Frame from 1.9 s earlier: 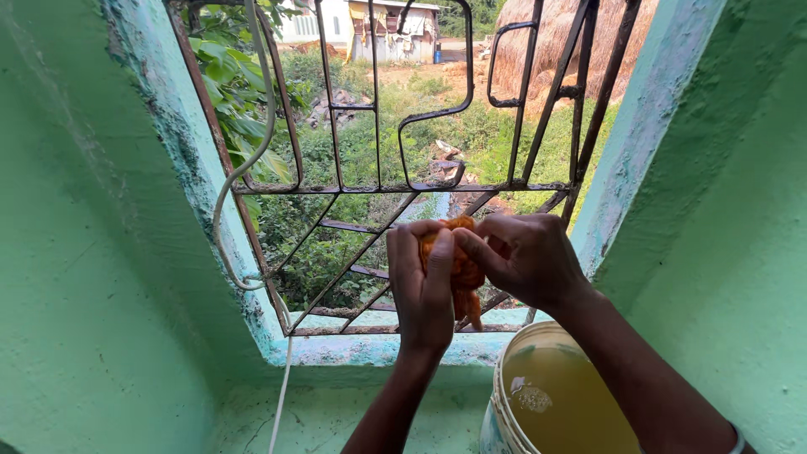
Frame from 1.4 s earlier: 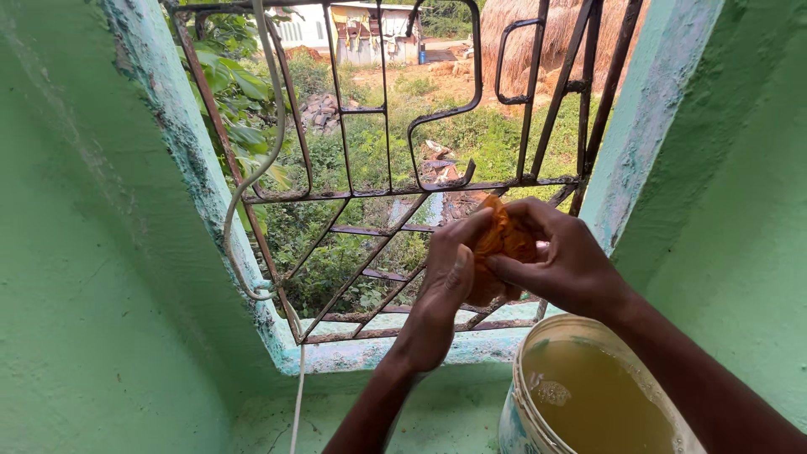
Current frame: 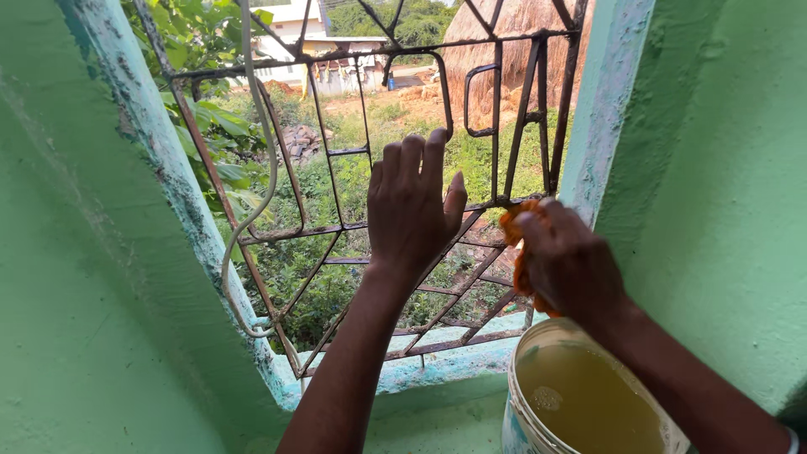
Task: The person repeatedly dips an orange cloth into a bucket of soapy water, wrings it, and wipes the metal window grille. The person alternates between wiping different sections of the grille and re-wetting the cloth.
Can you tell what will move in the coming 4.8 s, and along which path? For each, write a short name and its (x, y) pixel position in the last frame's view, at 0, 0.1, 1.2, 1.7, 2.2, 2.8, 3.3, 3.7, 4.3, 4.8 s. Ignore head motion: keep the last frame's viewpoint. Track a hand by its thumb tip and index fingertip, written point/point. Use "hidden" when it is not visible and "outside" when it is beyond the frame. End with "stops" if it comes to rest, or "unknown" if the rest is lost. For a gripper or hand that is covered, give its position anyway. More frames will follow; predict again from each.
orange cloth: (521, 246) (527, 246) (522, 269) (548, 267) (535, 293) (482, 311) (505, 319) (495, 312) (499, 307) (504, 308)
left hand: (457, 179)/(438, 133) (455, 178)/(437, 132) (457, 175)/(435, 133) (458, 174)/(436, 134) (461, 181)/(440, 137) (459, 175)/(434, 136) (464, 198)/(439, 135) (503, 334)/(478, 304) (507, 324)/(493, 291) (509, 326)/(497, 293)
right hand: (528, 243)/(523, 227) (533, 244)/(528, 221) (522, 245)/(522, 221) (554, 230)/(557, 206) (551, 272)/(552, 261) (491, 299)/(488, 281) (514, 296)/(514, 280) (507, 314)/(514, 289) (537, 251)/(546, 229) (518, 256)/(535, 223)

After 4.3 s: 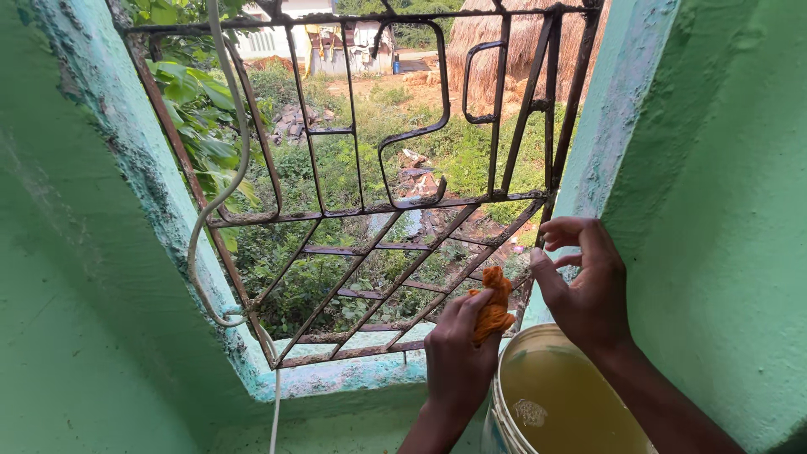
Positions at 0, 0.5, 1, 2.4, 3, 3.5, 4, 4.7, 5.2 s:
orange cloth: (492, 306) (497, 307) (509, 321) (530, 306) (492, 273) (612, 371) (593, 447) (596, 440) (579, 401)
left hand: (498, 324)/(487, 289) (500, 325)/(490, 291) (500, 355)/(501, 326) (525, 323)/(516, 312) (501, 300)/(475, 271) (614, 361)/(605, 329) outside/(596, 425) outside/(591, 426) (600, 365)/(601, 352)
right hand: (536, 250)/(547, 227) (515, 254)/(535, 220) (520, 250)/(528, 225) (540, 245)/(530, 230) (546, 241)/(535, 229) (676, 234)/(613, 248) (576, 338)/(555, 343) (588, 333)/(568, 344) (601, 322)/(566, 323)

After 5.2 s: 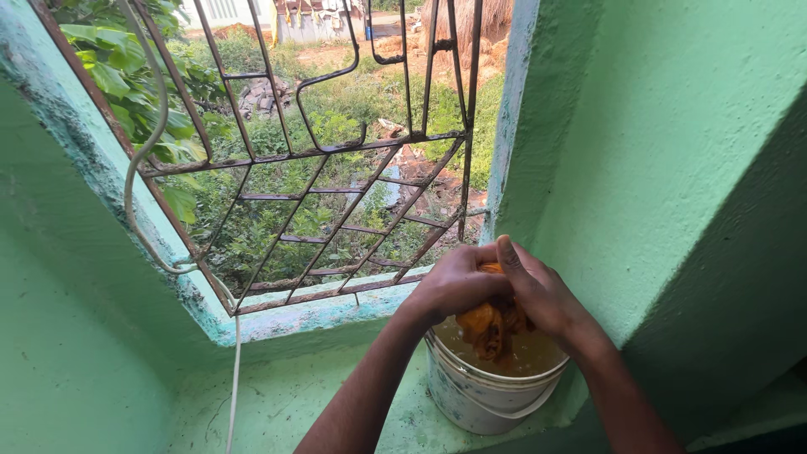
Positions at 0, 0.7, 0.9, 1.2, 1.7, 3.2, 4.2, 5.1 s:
orange cloth: (493, 315) (497, 278) (513, 280) (510, 269) (508, 263) (506, 274) (509, 323) (511, 287)
left hand: (509, 282)/(516, 274) (486, 244)/(487, 241) (508, 243)/(482, 262) (525, 274)/(509, 228) (503, 299)/(500, 236) (515, 322)/(502, 260) (506, 311)/(493, 277) (523, 332)/(502, 245)
right hand: (506, 242)/(488, 252) (488, 301)/(515, 247) (504, 280)/(514, 250) (518, 273)/(538, 239) (510, 279)/(519, 237) (499, 262)/(504, 259) (500, 270)/(503, 278) (508, 247)/(519, 266)

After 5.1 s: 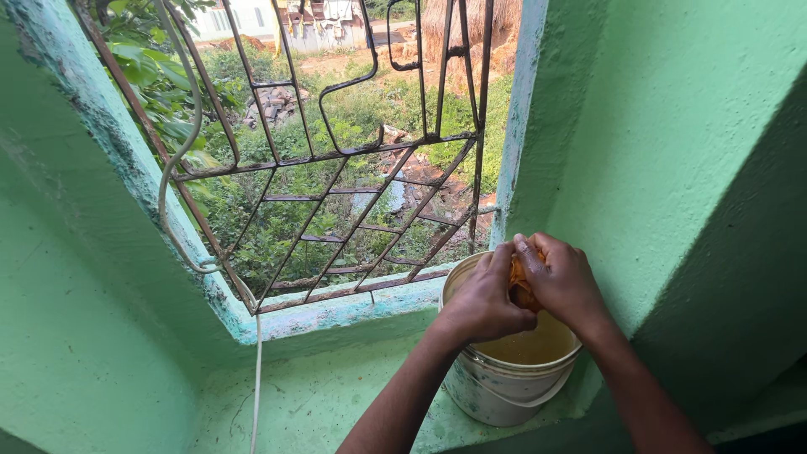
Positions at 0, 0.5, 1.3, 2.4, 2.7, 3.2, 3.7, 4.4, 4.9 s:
orange cloth: (522, 280) (522, 278) hidden (517, 292) (518, 307) (520, 296) (521, 283) (534, 266) (478, 40)
left hand: (535, 323)/(512, 239) (524, 311)/(510, 268) (524, 315)/(500, 295) (508, 319)/(495, 284) (509, 321)/(492, 301) (505, 331)/(492, 296) (508, 304)/(494, 264) (476, 312)/(487, 272) (378, 109)/(347, 47)
right hand: (518, 240)/(529, 259) (503, 251)/(515, 267) (505, 264)/(506, 268) (506, 309)/(520, 291) (507, 321)/(519, 301) (512, 325)/(526, 303) (520, 313)/(505, 256) (529, 291)/(529, 242) (462, 66)/(467, 3)

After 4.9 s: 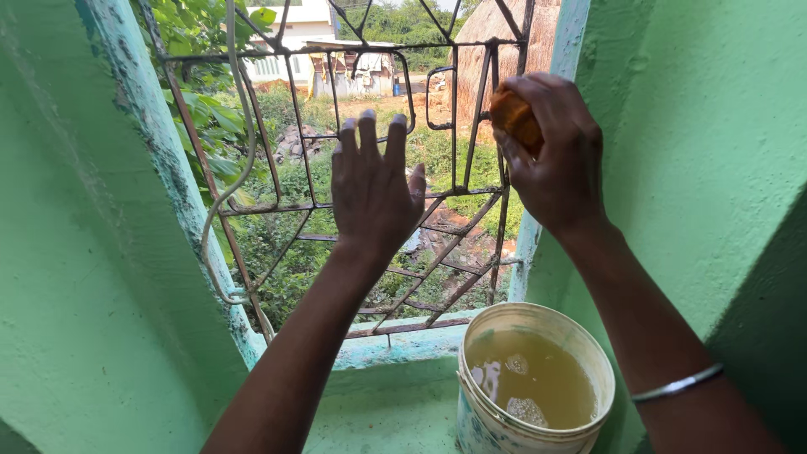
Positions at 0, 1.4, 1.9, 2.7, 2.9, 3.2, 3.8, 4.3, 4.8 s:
orange cloth: (514, 117) (506, 91) (515, 124) (511, 82) (497, 148) (501, 152) (483, 166) (457, 114) (490, 160)
right hand: (498, 137)/(507, 88) (504, 105)/(510, 74) (512, 129)/(518, 118) (508, 87)/(511, 61) (496, 155)/(500, 131) (494, 156)/(495, 137) (473, 167)/(476, 147) (450, 124)/(451, 102) (492, 171)/(490, 148)

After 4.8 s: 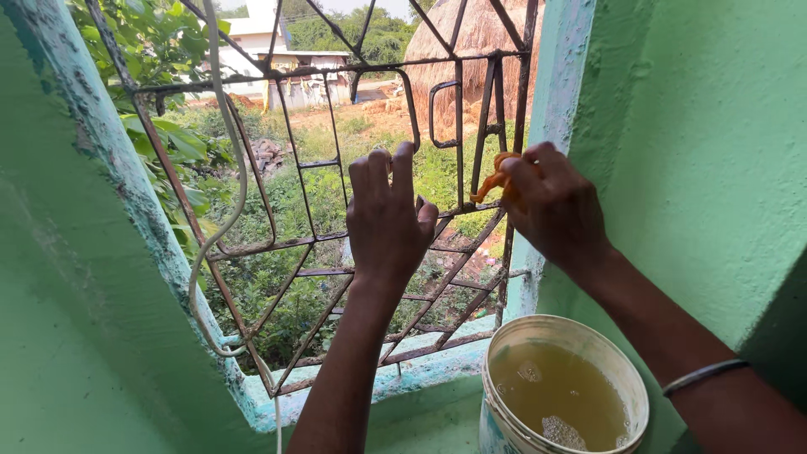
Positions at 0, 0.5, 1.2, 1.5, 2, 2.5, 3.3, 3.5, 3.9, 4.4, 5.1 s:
orange cloth: (503, 177) (522, 187) (512, 234) (509, 245) (508, 219) (471, 253) (458, 272) (427, 309) (449, 290) (478, 293) (459, 260)
left hand: (424, 203)/(408, 145) (424, 205)/(408, 147) (422, 204)/(408, 147) (423, 204)/(408, 149) (420, 204)/(405, 149) (420, 203)/(407, 147) (422, 204)/(407, 147) (421, 203)/(408, 149) (424, 204)/(408, 149) (423, 206)/(408, 148) (475, 293)/(434, 241)
right hand: (505, 187)/(504, 165) (511, 198)/(522, 175) (507, 245)/(519, 228) (510, 254)/(517, 237) (498, 228)/(518, 214) (474, 259)/(479, 243) (462, 283)/(470, 274) (434, 315)/(437, 304) (452, 302)/(455, 285) (476, 308)/(475, 283) (478, 221)/(453, 226)

